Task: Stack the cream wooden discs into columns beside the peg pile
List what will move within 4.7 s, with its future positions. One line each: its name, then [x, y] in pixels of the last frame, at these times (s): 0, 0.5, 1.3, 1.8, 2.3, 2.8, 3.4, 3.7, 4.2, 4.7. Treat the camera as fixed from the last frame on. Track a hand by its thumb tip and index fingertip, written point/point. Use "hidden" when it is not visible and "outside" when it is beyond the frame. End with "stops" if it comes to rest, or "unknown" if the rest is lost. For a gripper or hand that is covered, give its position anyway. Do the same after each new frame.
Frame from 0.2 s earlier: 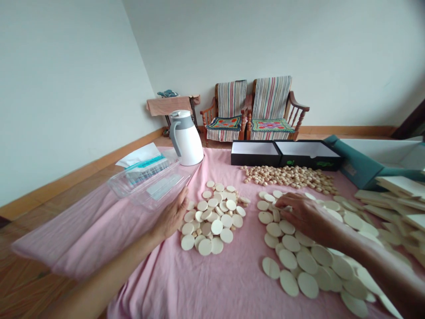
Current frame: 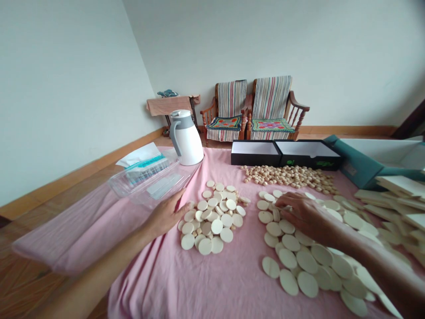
cream wooden disc: hidden hidden hidden hidden hidden [249, 222] [263, 216] hidden hidden hidden
cream wooden disc: hidden hidden hidden hidden hidden [241, 202] [241, 202] [241, 202] [242, 202] [294, 204]
left hand: [192, 207]/[189, 189] [208, 236]/[216, 202] [208, 200]/[211, 198] [203, 199]/[205, 199] [207, 202]/[208, 206] [208, 201]/[209, 204] stops
right hand: [284, 210]/[276, 210] [284, 211]/[276, 211] [281, 211]/[275, 209] [281, 209]/[273, 205] [249, 202]/[242, 200] [301, 200]/[296, 204] [270, 213]/[269, 220] [281, 200]/[279, 205] [247, 209]/[238, 202] [292, 207]/[283, 199]

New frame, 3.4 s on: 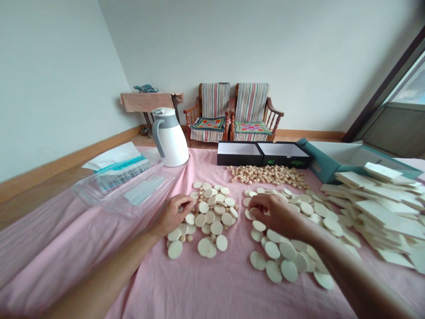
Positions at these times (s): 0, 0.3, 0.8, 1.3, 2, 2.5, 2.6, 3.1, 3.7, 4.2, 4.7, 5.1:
cream wooden disc: [230, 202] [230, 202] [230, 202] [277, 200] hidden hidden hidden hidden hidden hidden hidden hidden
cream wooden disc: [234, 213] [234, 213] [234, 213] [234, 213] [246, 193] [282, 198] hidden hidden hidden hidden hidden hidden
cream wooden disc: hidden hidden hidden [224, 190] [224, 190] [224, 190] [224, 190] [224, 190] [224, 190] [224, 190] [223, 191] [248, 192]
small wooden bead: hidden hidden hidden hidden hidden hidden hidden [232, 207] [235, 190] [244, 179] hidden hidden
right hand: [257, 211]/[255, 218] [266, 197]/[264, 202] [235, 208]/[225, 202] [275, 203]/[267, 196] [249, 194]/[245, 197] [278, 189]/[281, 197] [276, 188]/[280, 196] [243, 206]/[235, 206] [243, 191]/[236, 191] [249, 184]/[243, 184] [231, 195]/[221, 191] [259, 196]/[253, 200]

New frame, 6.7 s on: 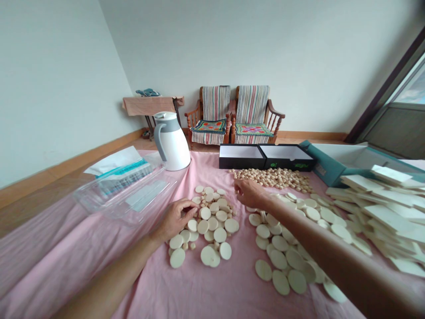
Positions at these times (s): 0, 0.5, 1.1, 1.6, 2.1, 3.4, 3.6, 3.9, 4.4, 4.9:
right hand: [242, 192]/[237, 192] [238, 210]/[235, 209] [250, 183]/[244, 181] [241, 199]/[235, 198] [238, 199]/[232, 198] [248, 195]/[242, 194] [255, 183]/[246, 180] [233, 200]/[224, 200] [248, 185]/[240, 184] [227, 206]/[224, 207]

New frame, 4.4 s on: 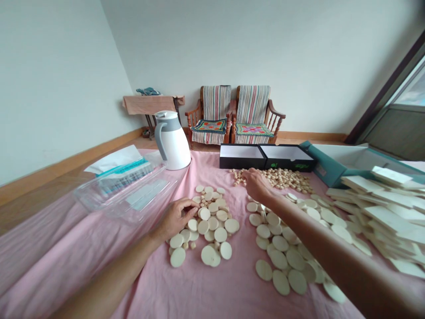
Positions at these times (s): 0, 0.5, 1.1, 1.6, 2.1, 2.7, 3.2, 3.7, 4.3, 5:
cream wooden disc: hidden hidden [222, 216] [243, 208] [253, 205] hidden hidden hidden hidden hidden
cream wooden disc: hidden hidden hidden hidden hidden hidden hidden hidden [243, 209] [256, 241]
left hand: [198, 209]/[201, 209] [198, 209]/[201, 209] [199, 208]/[202, 209] [198, 208]/[201, 210] [198, 209]/[201, 210] [196, 205]/[199, 204] [215, 211]/[224, 205] [233, 202]/[241, 194] [235, 201]/[242, 191] [233, 192]/[235, 187]
right hand: [248, 185]/[241, 184] [228, 206]/[224, 206] [259, 206]/[258, 213] [246, 212]/[241, 206] [251, 207]/[248, 204] [280, 200]/[279, 204] [288, 194]/[289, 201] stops

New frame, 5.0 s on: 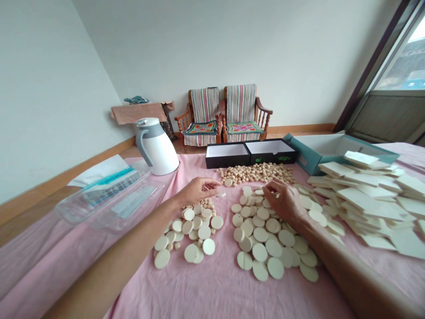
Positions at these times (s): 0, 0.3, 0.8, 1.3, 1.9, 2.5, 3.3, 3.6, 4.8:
cream wooden disc: [222, 194] [228, 227] stops
small wooden bead: hidden hidden hidden hidden hidden hidden [214, 202] [224, 177] hidden
left hand: [216, 191]/[219, 186] [201, 198]/[208, 194] [214, 196]/[221, 189] [206, 201]/[215, 203] [221, 179]/[225, 178] [227, 184]/[231, 184] [210, 205]/[215, 206] [221, 181]/[224, 180] [208, 194]/[214, 196]

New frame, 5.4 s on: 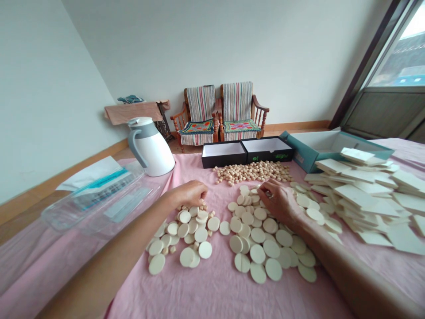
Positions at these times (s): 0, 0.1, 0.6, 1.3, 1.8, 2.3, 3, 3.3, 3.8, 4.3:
cream wooden disc: [214, 224] [214, 224] [214, 224] [214, 224] [214, 225] [257, 202] hidden hidden hidden hidden
cream wooden disc: hidden hidden hidden hidden hidden [213, 225] [220, 217] [252, 202] hidden hidden
left hand: [198, 200]/[202, 203] [200, 200]/[203, 201] [226, 170]/[229, 167] [198, 214]/[203, 216] [193, 212]/[198, 213] [193, 212]/[198, 213] [193, 211]/[198, 213] [192, 212]/[198, 213] stops
right hand: [260, 190]/[262, 196] [260, 190]/[262, 196] [261, 190]/[262, 196] [261, 190]/[260, 193] [214, 232]/[209, 224] [252, 207]/[247, 199] [223, 221]/[217, 217] [254, 207]/[247, 201] [220, 212]/[210, 209] [237, 184]/[231, 185]

